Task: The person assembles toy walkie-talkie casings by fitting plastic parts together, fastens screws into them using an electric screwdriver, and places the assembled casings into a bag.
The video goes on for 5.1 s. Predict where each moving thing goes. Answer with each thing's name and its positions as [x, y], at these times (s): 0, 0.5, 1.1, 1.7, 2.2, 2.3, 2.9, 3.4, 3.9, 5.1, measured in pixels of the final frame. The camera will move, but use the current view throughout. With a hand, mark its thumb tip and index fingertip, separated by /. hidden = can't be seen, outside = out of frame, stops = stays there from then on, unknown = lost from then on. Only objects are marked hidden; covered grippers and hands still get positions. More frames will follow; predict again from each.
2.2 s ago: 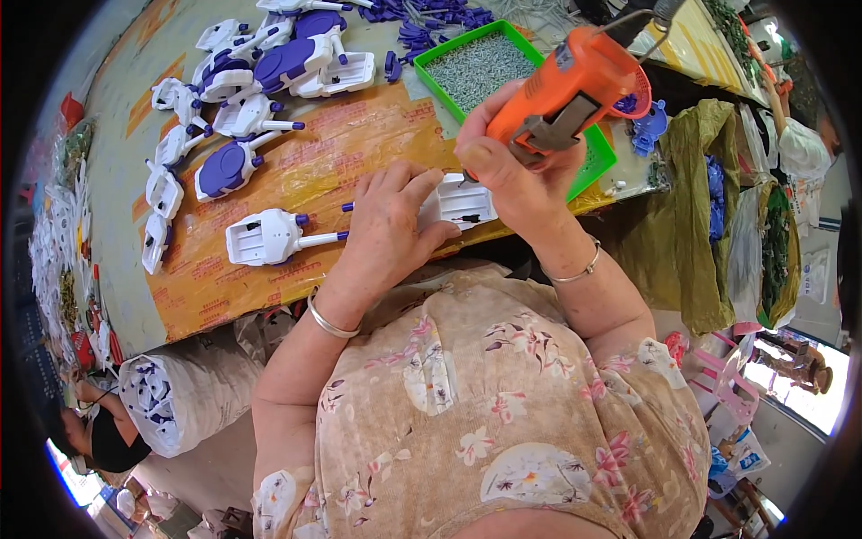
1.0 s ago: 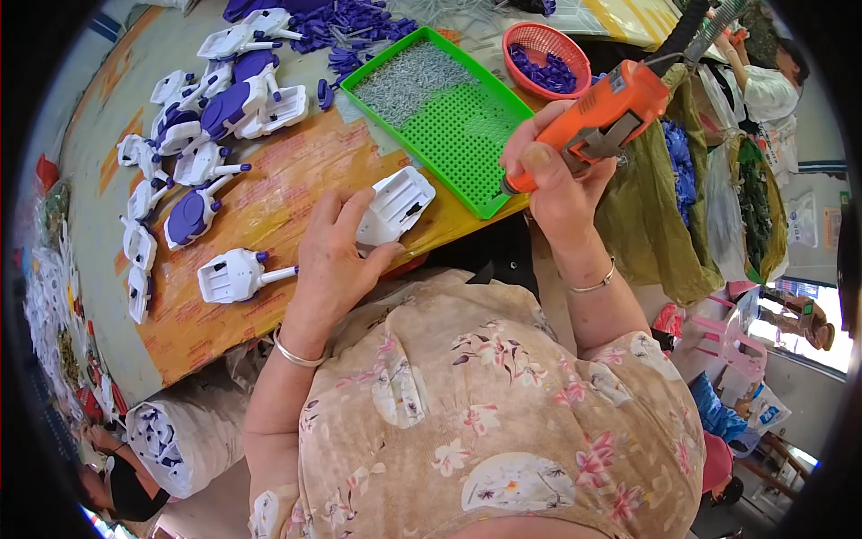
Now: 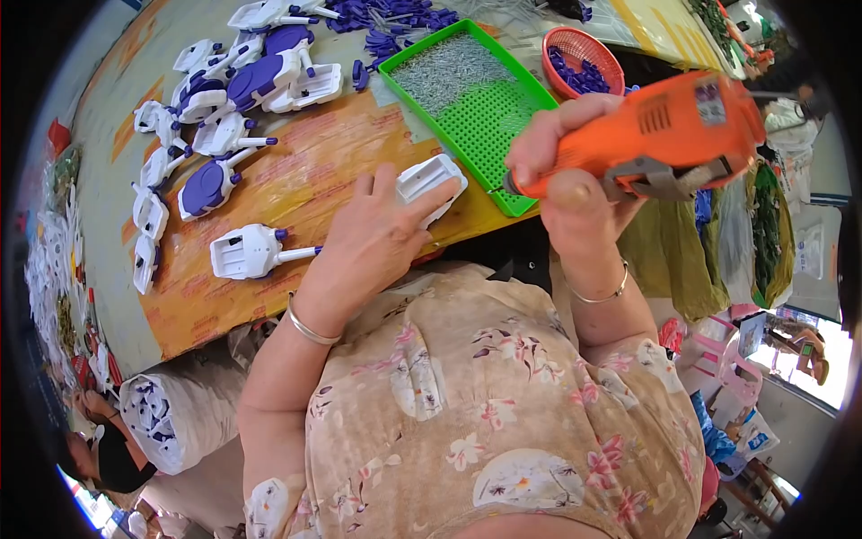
orange electric screwdriver: [644, 139] [552, 111] [529, 126] [562, 116] [599, 133] [596, 132] [621, 145] [612, 138] [548, 114] [525, 133]
left hand: [417, 231]/[453, 184] [422, 238]/[426, 204] [423, 236]/[426, 203] [425, 231]/[425, 195] [433, 216]/[436, 205] [436, 217]/[438, 207] [441, 218]/[446, 202] [439, 226]/[449, 190] [437, 228]/[433, 200] [439, 227]/[443, 188]
right hand: [544, 172]/[556, 120] [444, 173]/[469, 135] [428, 181]/[450, 156] [453, 182]/[477, 131] [480, 208]/[486, 137] [485, 208]/[487, 139] [470, 205]/[502, 151] [529, 203]/[468, 131] [443, 174]/[470, 126] [429, 180]/[448, 157]

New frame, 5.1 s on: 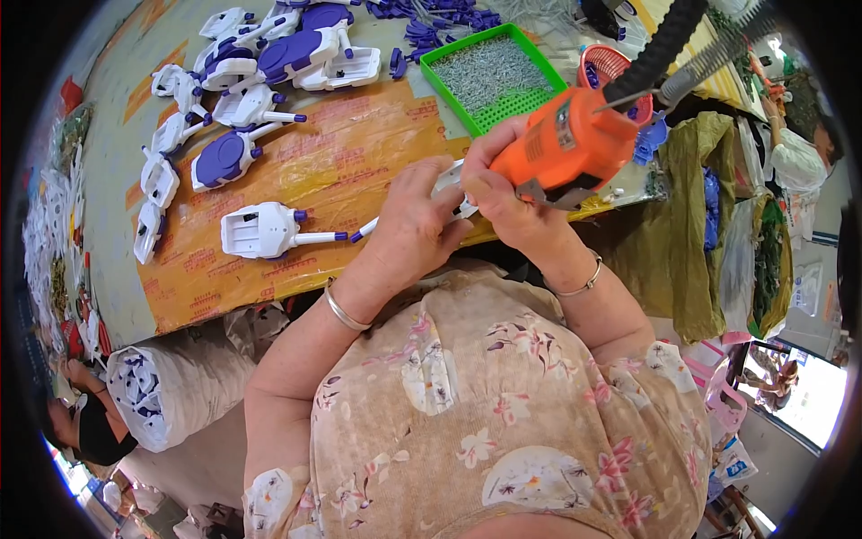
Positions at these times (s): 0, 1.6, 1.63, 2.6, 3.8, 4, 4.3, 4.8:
orange electric screwdriver: [566, 146] [447, 112] [445, 113] [346, 126] [591, 163] [593, 167] [607, 165] [589, 173]
white and purple toy walkie-talkie casing: [450, 191] [343, 136] [343, 136] hidden [395, 157] [409, 157] [382, 148] [386, 208]
white and purple toy walkie-talkie casing: [259, 230] [332, 232] [332, 234] [295, 254] [289, 257] [299, 252] hidden hidden
left hand: [460, 226]/[469, 188] [368, 249]/[356, 191] [366, 251]/[355, 195] [346, 261]/[325, 206] [388, 216]/[380, 183] [393, 214]/[389, 181] [368, 205]/[370, 201] [351, 227]/[355, 209]
right hand: [467, 180]/[487, 159] [329, 236]/[364, 157] [327, 238]/[361, 156] [276, 245]/[293, 188] [475, 222]/[506, 160] [472, 224]/[501, 167] [490, 210]/[523, 164] [485, 218]/[510, 171]

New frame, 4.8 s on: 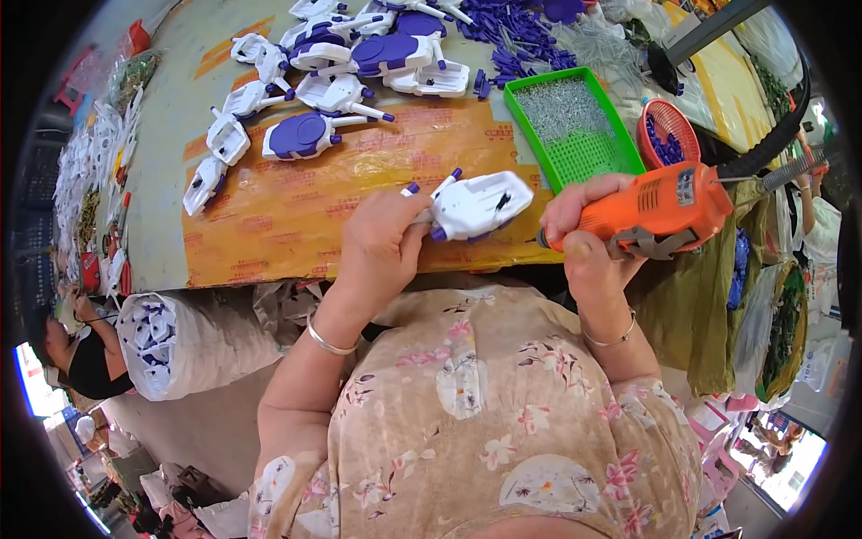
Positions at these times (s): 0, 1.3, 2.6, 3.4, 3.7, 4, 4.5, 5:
orange electric screwdriver: [646, 212] [344, 356] [289, 315] [272, 317] [280, 307] [275, 309] [209, 307] [188, 279]
white and purple toy walkie-talkie casing: [481, 205] [252, 300] hidden hidden hidden hidden hidden hidden
white woven sack of casings: [285, 307] [285, 307] [285, 307] [285, 307] [298, 326] [294, 322] [276, 337] [263, 352]
left hand: [420, 222]/[429, 206] [253, 322]/[267, 303] [349, 272]/[348, 266] [335, 294]/[327, 289] [290, 345]/[276, 349] [253, 360]/[254, 361] [369, 324]/[360, 311] [282, 354]/[259, 368]
right hand: [555, 234]/[581, 199] [577, 211]/[586, 175] [552, 214]/[567, 173] [525, 174]/[525, 145] [519, 167]/[525, 137] [508, 164]/[514, 136] [467, 169]/[478, 135] [335, 291]/[318, 275]

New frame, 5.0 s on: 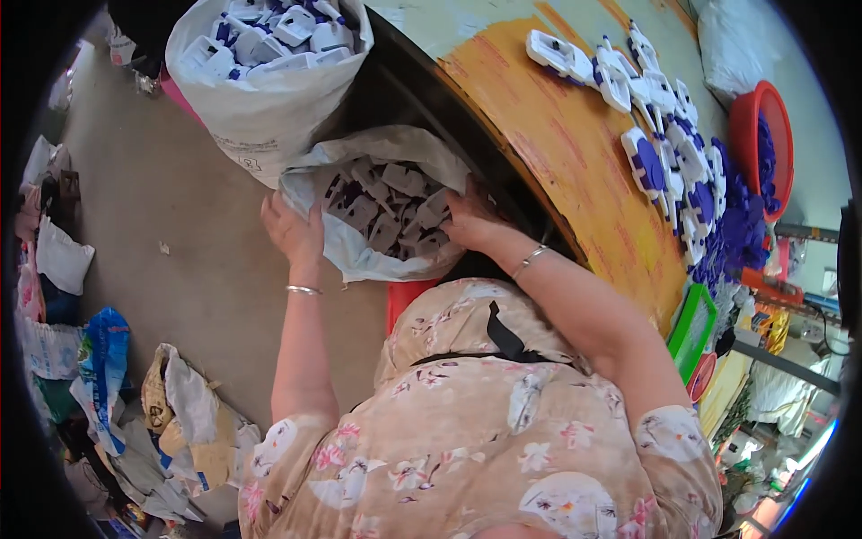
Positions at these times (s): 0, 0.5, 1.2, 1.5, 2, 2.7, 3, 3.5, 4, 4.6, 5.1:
orange electric screwdriver: [770, 287] [770, 287] [770, 287] [770, 287] [770, 287] [770, 287] [770, 287] [757, 366] [768, 383] [771, 393] [790, 396]
white woven sack of casings: [384, 205] [378, 215] [371, 210] [371, 217] [375, 223] [526, 272] stops
white and purple toy walkie-talkie casing: [693, 242] [693, 242] [693, 242] [693, 242] [693, 242] [693, 242] [693, 242] [693, 242] [693, 242] [693, 242] [640, 286]
white and purple toy walkie-talkie casing: [702, 208] [702, 208] [702, 208] [702, 208] [702, 208] [702, 208] [702, 208] [702, 208] [702, 208] [702, 208] [646, 240]
white and purple toy walkie-talkie casing: hidden hidden hidden hidden hidden [726, 218] [726, 218] [726, 218] [726, 218] [649, 228] [653, 225]
white and purple toy walkie-talkie casing: hidden hidden hidden hidden hidden [715, 189] [715, 189] [703, 183] [683, 161] [660, 206] [671, 206]
white and purple toy walkie-talkie casing: hidden hidden hidden hidden hidden hidden hidden [695, 150] [686, 128] [689, 159] [689, 175]
left hand: [321, 204]/[284, 188] [320, 229]/[317, 228] [293, 234]/[295, 234] [290, 244]/[286, 243] [383, 323]/[390, 302] [456, 137]/[455, 113] [690, 194]/[705, 183] [701, 212]/[703, 185] [675, 172]/[675, 158] [651, 185]/[657, 193] [595, 277]/[630, 264]
right hand: [449, 225]/[446, 195] [436, 200]/[442, 205] [452, 168]/[454, 178] [446, 167]/[455, 176] [458, 161]/[464, 160] [724, 391]/[740, 395] [731, 351]/[740, 277] [701, 361]/[726, 336] [713, 371]/[728, 353] [712, 374]/[723, 367] [737, 410]/[734, 357]

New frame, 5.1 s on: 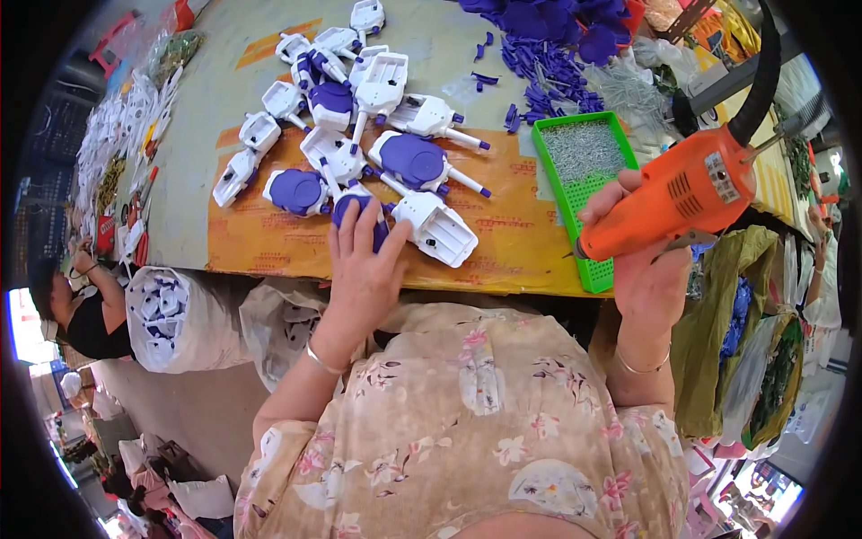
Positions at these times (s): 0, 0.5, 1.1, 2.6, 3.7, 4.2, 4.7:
orange electric screwdriver: [669, 199] [711, 211] [664, 176] [682, 162] [595, 150] [569, 145] [697, 156]
white and purple toy walkie-talkie casing: [436, 228] [460, 232] [496, 240] [501, 226] [500, 231] [497, 231] [504, 228]
white and purple toy walkie-talkie casing: [358, 216] [353, 192] stops
left hand: [399, 262]/[407, 224] [422, 247]/[434, 205] [466, 271]/[474, 223] [473, 263]/[494, 239] stops
right hand: [679, 258]/[622, 167] [659, 238]/[660, 187] [574, 194]/[602, 171] [627, 149]/[632, 151] [513, 181]/[539, 159] [496, 167]/[520, 151] [651, 147]/[649, 147]

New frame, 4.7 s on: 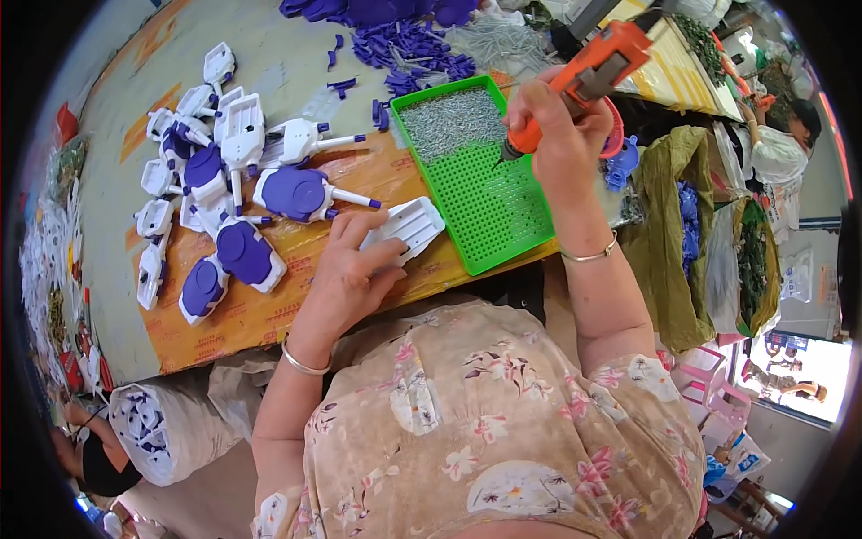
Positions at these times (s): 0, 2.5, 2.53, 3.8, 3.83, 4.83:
orange electric screwdriver: [582, 84] [548, 153] [567, 148] [565, 106] [567, 106] [477, 151]
white and purple toy walkie-talkie casing: [404, 232] [395, 236] [392, 237] [375, 263] [375, 263] [373, 252]
left hand: [393, 274]/[400, 249] [402, 277]/[396, 248] [401, 279]/[387, 252] [384, 290]/[383, 239] [384, 290]/[382, 239] [388, 275]/[382, 231]
right hand: [530, 90]/[529, 91] [444, 210]/[462, 184] [470, 197]/[482, 171] [510, 120]/[521, 111] [507, 120]/[523, 113] [362, 239]/[389, 196]

